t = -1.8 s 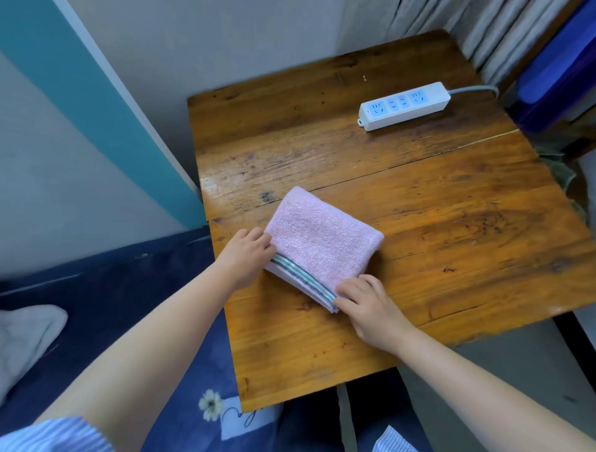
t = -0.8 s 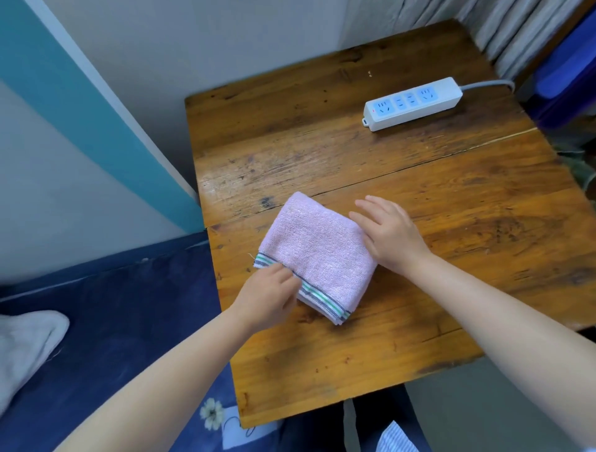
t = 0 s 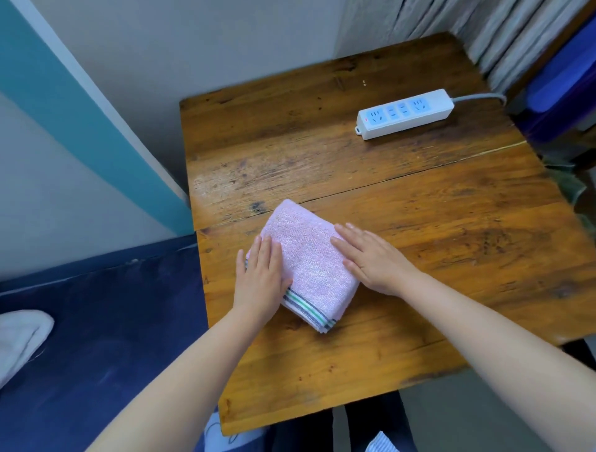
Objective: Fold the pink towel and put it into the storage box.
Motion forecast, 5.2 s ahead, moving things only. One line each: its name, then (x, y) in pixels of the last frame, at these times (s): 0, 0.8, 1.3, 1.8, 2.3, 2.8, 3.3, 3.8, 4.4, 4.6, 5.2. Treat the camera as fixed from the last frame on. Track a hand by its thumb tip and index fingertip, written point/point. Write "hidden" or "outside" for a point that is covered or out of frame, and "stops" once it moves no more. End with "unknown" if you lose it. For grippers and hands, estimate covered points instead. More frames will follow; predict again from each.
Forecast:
pink towel with striped edge: (307, 261) (298, 256) (386, 220) outside hidden hidden hidden hidden outside outside outside
left hand: (286, 272)/(273, 237) (322, 319)/(326, 300) (345, 240)/(345, 228) outside unknown
right hand: (342, 258)/(329, 233) (361, 254)/(340, 255) (433, 212)/(404, 190) (462, 434)/(427, 391) unknown

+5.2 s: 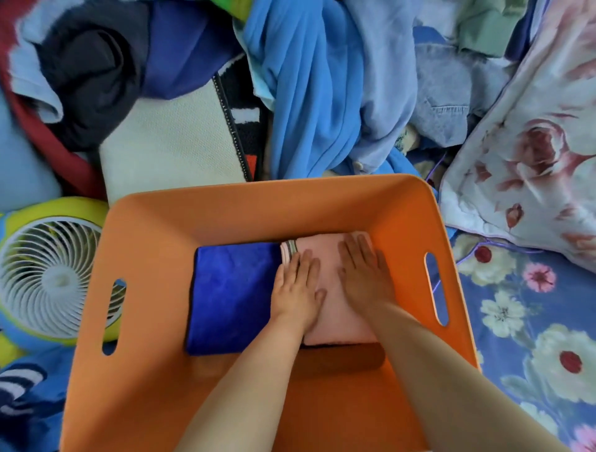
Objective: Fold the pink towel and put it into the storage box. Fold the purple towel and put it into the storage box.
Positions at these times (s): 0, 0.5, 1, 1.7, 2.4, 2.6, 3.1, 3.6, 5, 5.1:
pink towel with striped edge: (332, 290) (342, 313) (342, 313) hidden hidden hidden hidden hidden hidden hidden
left hand: (322, 283)/(313, 249) (310, 227)/(315, 193) unknown
right hand: (340, 262)/(341, 235) (406, 218)/(390, 203) unknown

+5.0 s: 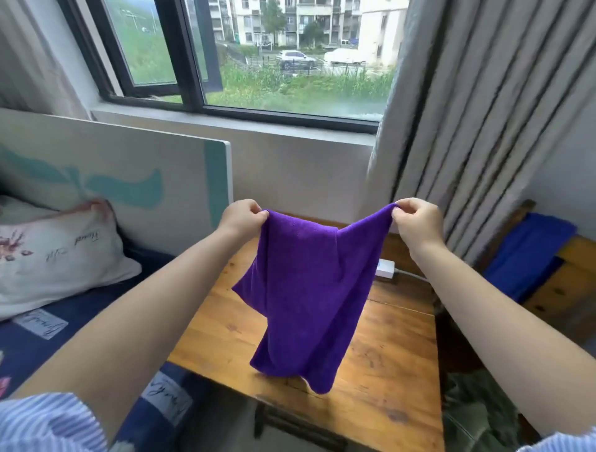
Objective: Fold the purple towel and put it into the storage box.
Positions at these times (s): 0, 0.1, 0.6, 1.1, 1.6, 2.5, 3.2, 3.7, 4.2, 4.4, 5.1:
purple towel: (312, 294) (297, 295) (256, 201) (266, 270) (266, 325) (265, 352) (268, 348) (269, 340) (264, 338) (263, 335) (272, 200)
left hand: (264, 212)/(263, 220) (233, 216)/(232, 223) (200, 147)/(202, 154) (209, 253)/(207, 255) (190, 329)/(183, 337) (215, 273)/(215, 274) (232, 255)/(232, 262) (234, 252)/(230, 252) (216, 250)/(214, 246) (216, 248)/(218, 246) (187, 162)/(193, 159)
right hand: (396, 211)/(387, 208) (366, 212)/(360, 210) (300, 146)/(296, 141) (301, 257)/(292, 256) (285, 344)/(289, 348) (299, 284)/(303, 275) (304, 265)/(304, 267) (299, 263)/(298, 266) (299, 264)/(298, 263) (302, 262)/(300, 261) (316, 170)/(321, 171)

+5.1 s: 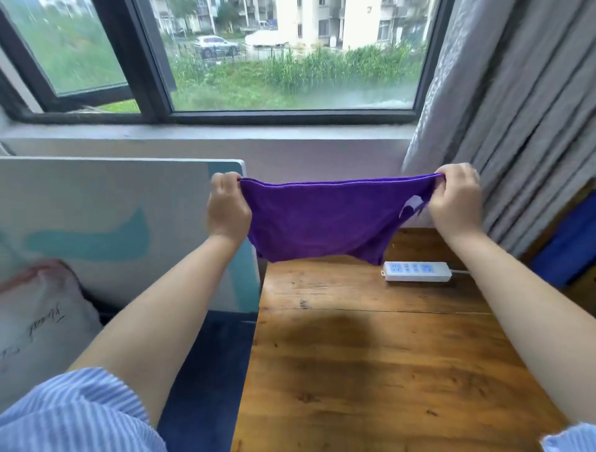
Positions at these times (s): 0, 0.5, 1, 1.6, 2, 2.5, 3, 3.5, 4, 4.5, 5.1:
purple towel: (331, 217) (338, 312) (340, 223) (332, 319) (330, 344) (330, 356) (334, 358) (332, 354) (333, 354) (333, 379) (334, 392)
left hand: (234, 192)/(237, 186) (231, 217)/(236, 209) (239, 193)/(241, 194) (249, 348)/(253, 350) (245, 408)/(251, 412) (277, 423)/(263, 420) (309, 300)/(305, 289) (282, 290)/(278, 279) (270, 296)/(271, 294) (256, 389)/(257, 386) (247, 434)/(251, 429)
right hand: (444, 181)/(439, 181) (459, 206)/(451, 198) (453, 184)/(441, 176) (416, 364)/(411, 358) (421, 420)/(413, 415) (407, 420)/(410, 418) (342, 308)/(337, 293) (376, 294)/(373, 281) (397, 297)/(394, 295) (428, 389)/(424, 380) outside/(430, 445)

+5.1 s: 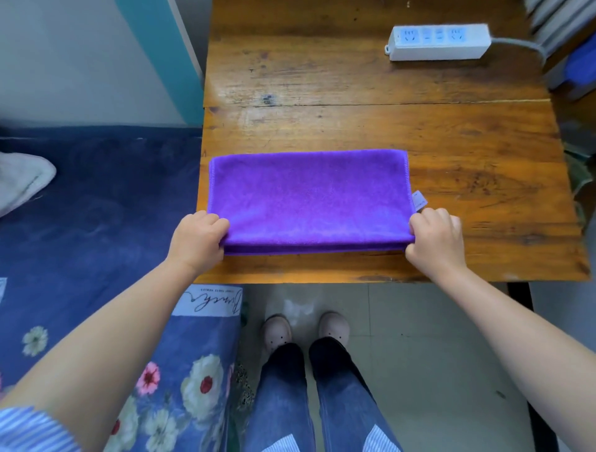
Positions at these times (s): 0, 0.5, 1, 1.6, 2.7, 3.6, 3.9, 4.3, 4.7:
purple towel: (311, 200) (310, 205) (311, 207) (309, 207) (330, 213) (346, 195) (317, 208) (304, 213) (305, 216)
left hand: (206, 250)/(211, 245) (218, 261)/(211, 262) (267, 181)/(263, 163) (235, 173)/(215, 153) (355, 163)/(355, 151) (337, 111)/(362, 109) (260, 156)/(278, 165) (241, 181)/(249, 181) (239, 190)/(252, 185)
right hand: (425, 250)/(420, 243) (423, 256)/(415, 255) (305, 186)/(305, 158) (364, 173)/(378, 150) (395, 251)/(398, 249) (422, 201)/(424, 195) (334, 254)/(330, 249) (294, 292)/(292, 279) (295, 292)/(288, 283)

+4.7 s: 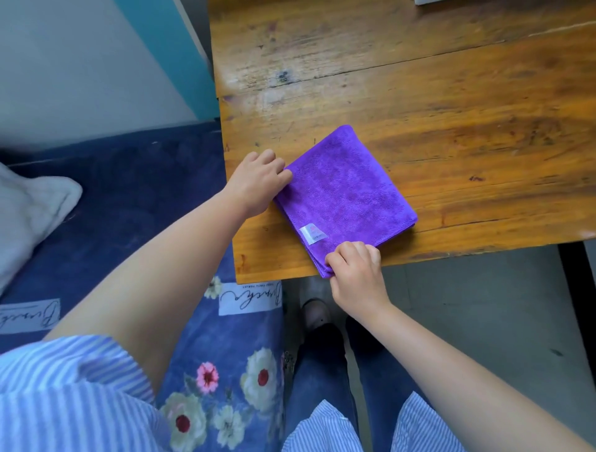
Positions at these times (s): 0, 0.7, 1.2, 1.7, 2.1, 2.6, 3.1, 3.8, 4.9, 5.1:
purple towel: (345, 198) (331, 194) (332, 196) (334, 197) (367, 208) (240, 426) outside hidden outside outside
left hand: (269, 180)/(281, 172) (325, 228)/(320, 237) (345, 296)/(321, 253) (346, 282)/(320, 236) (341, 297)/(342, 272) outside outside unknown
right hand: (346, 279)/(337, 272) (346, 182)/(335, 154) (421, 242)/(398, 223) (410, 216)/(403, 218) (434, 212)/(422, 207) (271, 344)/(242, 342) outside unknown

